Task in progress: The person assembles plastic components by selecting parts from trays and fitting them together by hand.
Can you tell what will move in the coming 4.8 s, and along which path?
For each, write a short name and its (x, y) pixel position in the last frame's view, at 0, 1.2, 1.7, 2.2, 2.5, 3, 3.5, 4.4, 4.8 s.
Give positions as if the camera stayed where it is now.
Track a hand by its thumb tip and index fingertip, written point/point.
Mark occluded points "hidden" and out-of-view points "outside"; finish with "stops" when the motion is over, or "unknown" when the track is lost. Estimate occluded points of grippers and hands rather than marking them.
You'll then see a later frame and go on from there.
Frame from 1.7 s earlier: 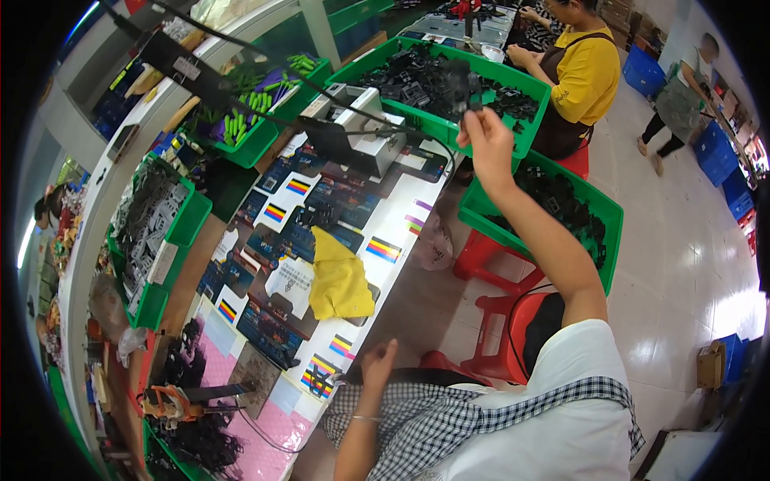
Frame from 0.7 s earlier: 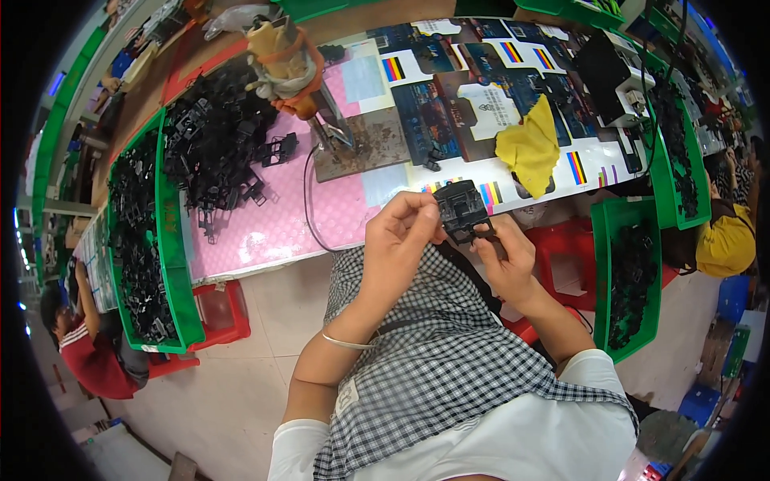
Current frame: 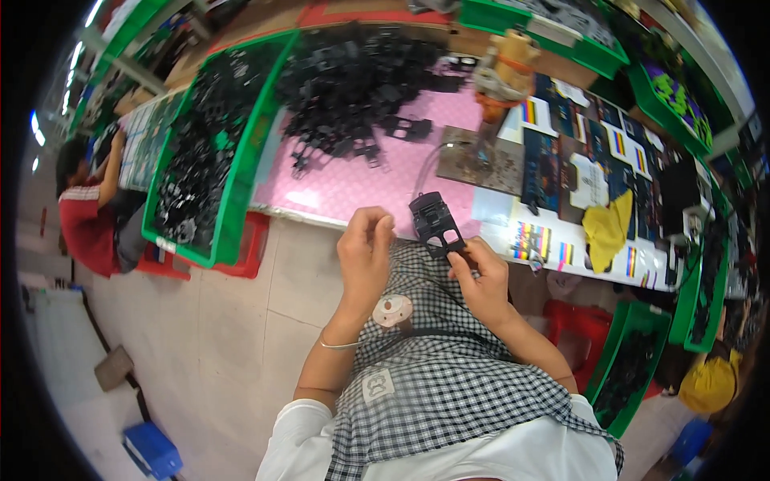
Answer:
black plastic toy car chassis: (437, 225) (325, 57) hidden hidden hidden hidden hidden hidden hidden
black plastic toy car chassis: hidden (148, 205) (162, 184) (146, 167) (246, 183) (418, 258) (422, 277) (451, 227) (457, 223)
left hand: (387, 220)/(387, 223) (308, 271)/(292, 250) (168, 191)/(161, 184) (145, 171)/(143, 172) (238, 171)/(246, 170) (418, 245)/(424, 247) (430, 254)/(433, 262) (444, 241)/(440, 208) (445, 242)/(449, 208)
right hand: (455, 255)/(455, 248) (333, 81)/(335, 91) (383, 188)/(374, 189) (392, 231)/(383, 237) (400, 243)/(394, 238) (444, 251)/(443, 223) (447, 258)/(445, 223) (482, 238)/(473, 220) (472, 234)/(461, 215)

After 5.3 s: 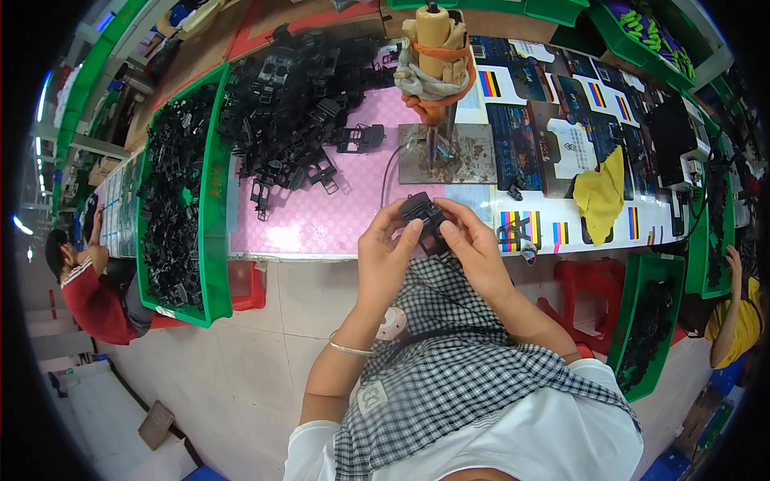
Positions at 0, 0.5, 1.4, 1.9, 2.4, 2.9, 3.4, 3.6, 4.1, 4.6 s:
black plastic toy car chassis: (426, 221) (434, 199) (432, 189) stops
left hand: (420, 224)/(412, 201) (406, 186)/(413, 182) (403, 176)/(410, 177) (405, 178)/(412, 177) (402, 183)/(410, 182) (405, 180)/(411, 180) stops
right hand: (446, 224)/(437, 203) (455, 202)/(448, 195) (454, 192)/(446, 185) stops

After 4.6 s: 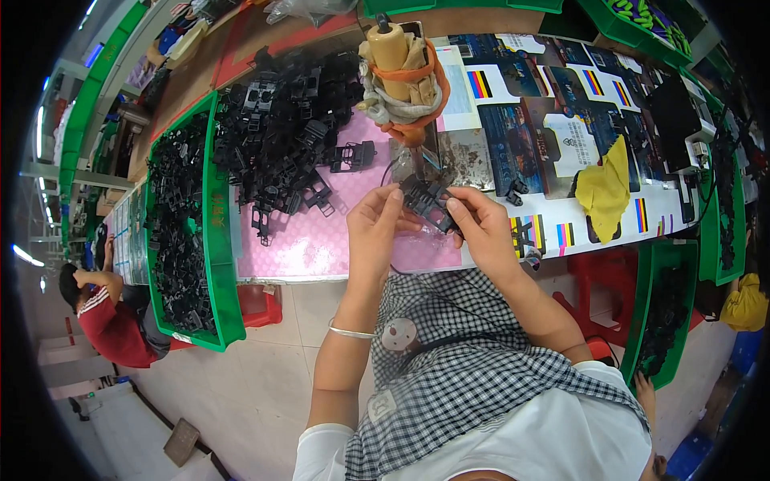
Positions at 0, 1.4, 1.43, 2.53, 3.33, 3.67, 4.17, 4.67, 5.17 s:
black plastic toy car chassis: (428, 202) (427, 226) (428, 227) (438, 212) (436, 206) (434, 207) (433, 205) (431, 205) (428, 212)
left hand: (396, 191)/(404, 189) (395, 212)/(404, 207) (396, 213)/(405, 208) (428, 216)/(429, 218) (424, 208)/(427, 210) (422, 209)/(425, 210) (421, 206)/(423, 209) (421, 202)/(423, 207) (418, 208)/(420, 210)
right hand: (451, 204)/(443, 196) (451, 228)/(444, 221) (452, 232)/(445, 224) (451, 222)/(446, 225) (449, 213)/(445, 220) (447, 215)/(443, 221) stops

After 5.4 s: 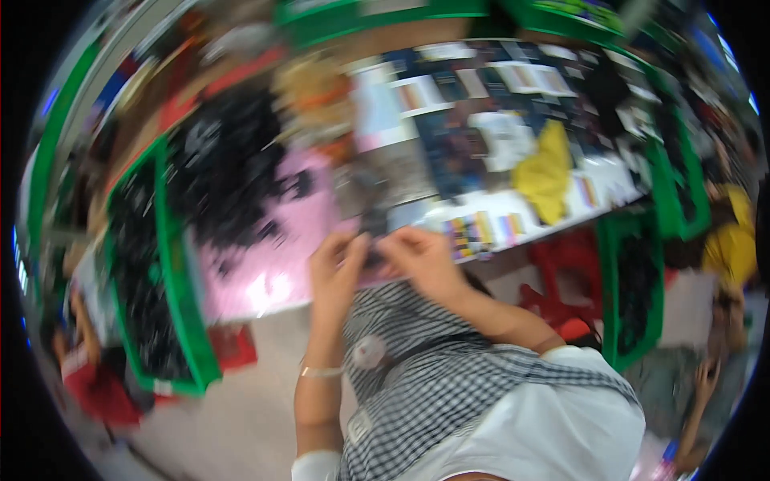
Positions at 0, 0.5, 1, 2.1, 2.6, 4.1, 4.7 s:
black plastic toy car chassis: (374, 233) (379, 272) (456, 276) (482, 257) (464, 258) (470, 305) (471, 286)
left hand: (362, 241)/(360, 243) (350, 263)/(357, 267) (366, 278)/(367, 287) (340, 317)/(344, 334) (470, 296)/(449, 246) (491, 298)/(496, 281) (490, 295)/(498, 282)
right hand: (385, 244)/(382, 251) (402, 289)/(406, 283) (464, 300)/(470, 292) (492, 275)/(496, 266) (484, 271)/(478, 256) (510, 273)/(505, 276) (499, 300)/(488, 292)

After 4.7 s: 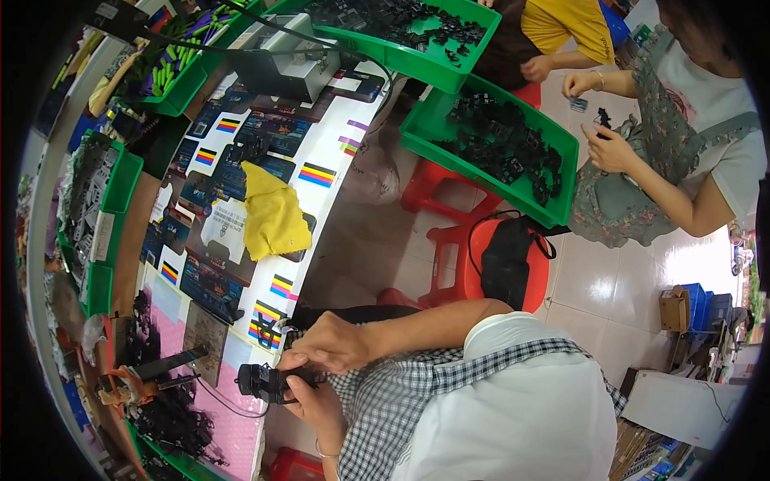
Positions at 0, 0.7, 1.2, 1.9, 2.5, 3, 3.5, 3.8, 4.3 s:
black plastic toy car chassis: (269, 382) (282, 366) (269, 374) (236, 378) (228, 367) (228, 365) (226, 366) (230, 371) (237, 376)
left hand: (287, 377)/(295, 353) (264, 392)/(319, 348) (261, 389)/(283, 357) (239, 401)/(250, 383) (212, 381)/(226, 380) (212, 378)/(226, 380) (211, 379)/(225, 381) (214, 385)/(227, 386) (224, 394)/(231, 388)
right hand: (309, 364)/(302, 362) (295, 336)/(287, 333) (272, 347)/(265, 344) (245, 368)/(245, 366) (231, 351)/(235, 351) (230, 350)/(234, 351) unknown

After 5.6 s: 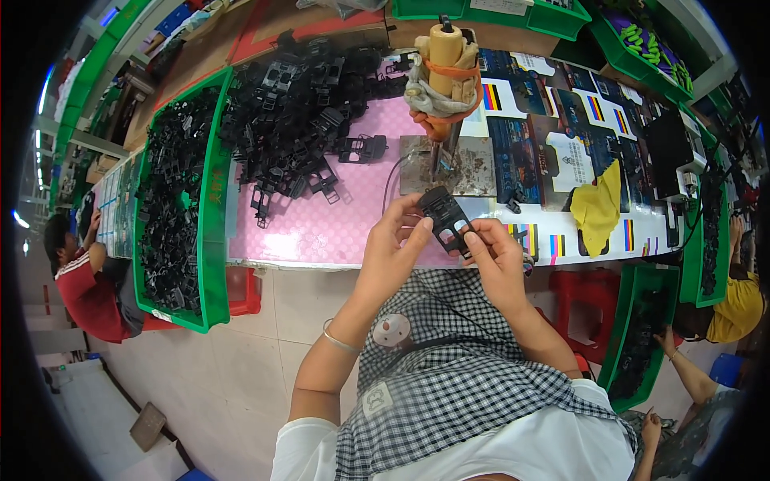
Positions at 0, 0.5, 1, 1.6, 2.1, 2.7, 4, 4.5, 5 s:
black plastic toy car chassis: (448, 220) (445, 217) (438, 218) (439, 209) (440, 204) (440, 204) (424, 204) stops
left hand: (431, 226)/(425, 199) (441, 228)/(434, 203) (427, 224)/(425, 201) (426, 209)/(427, 194) (426, 203)/(425, 189) (426, 202)/(424, 187) (414, 207)/(415, 197) unknown
right hand: (468, 237)/(462, 230) (462, 234)/(456, 225) (444, 247)/(437, 237) (437, 237)/(435, 229) stops

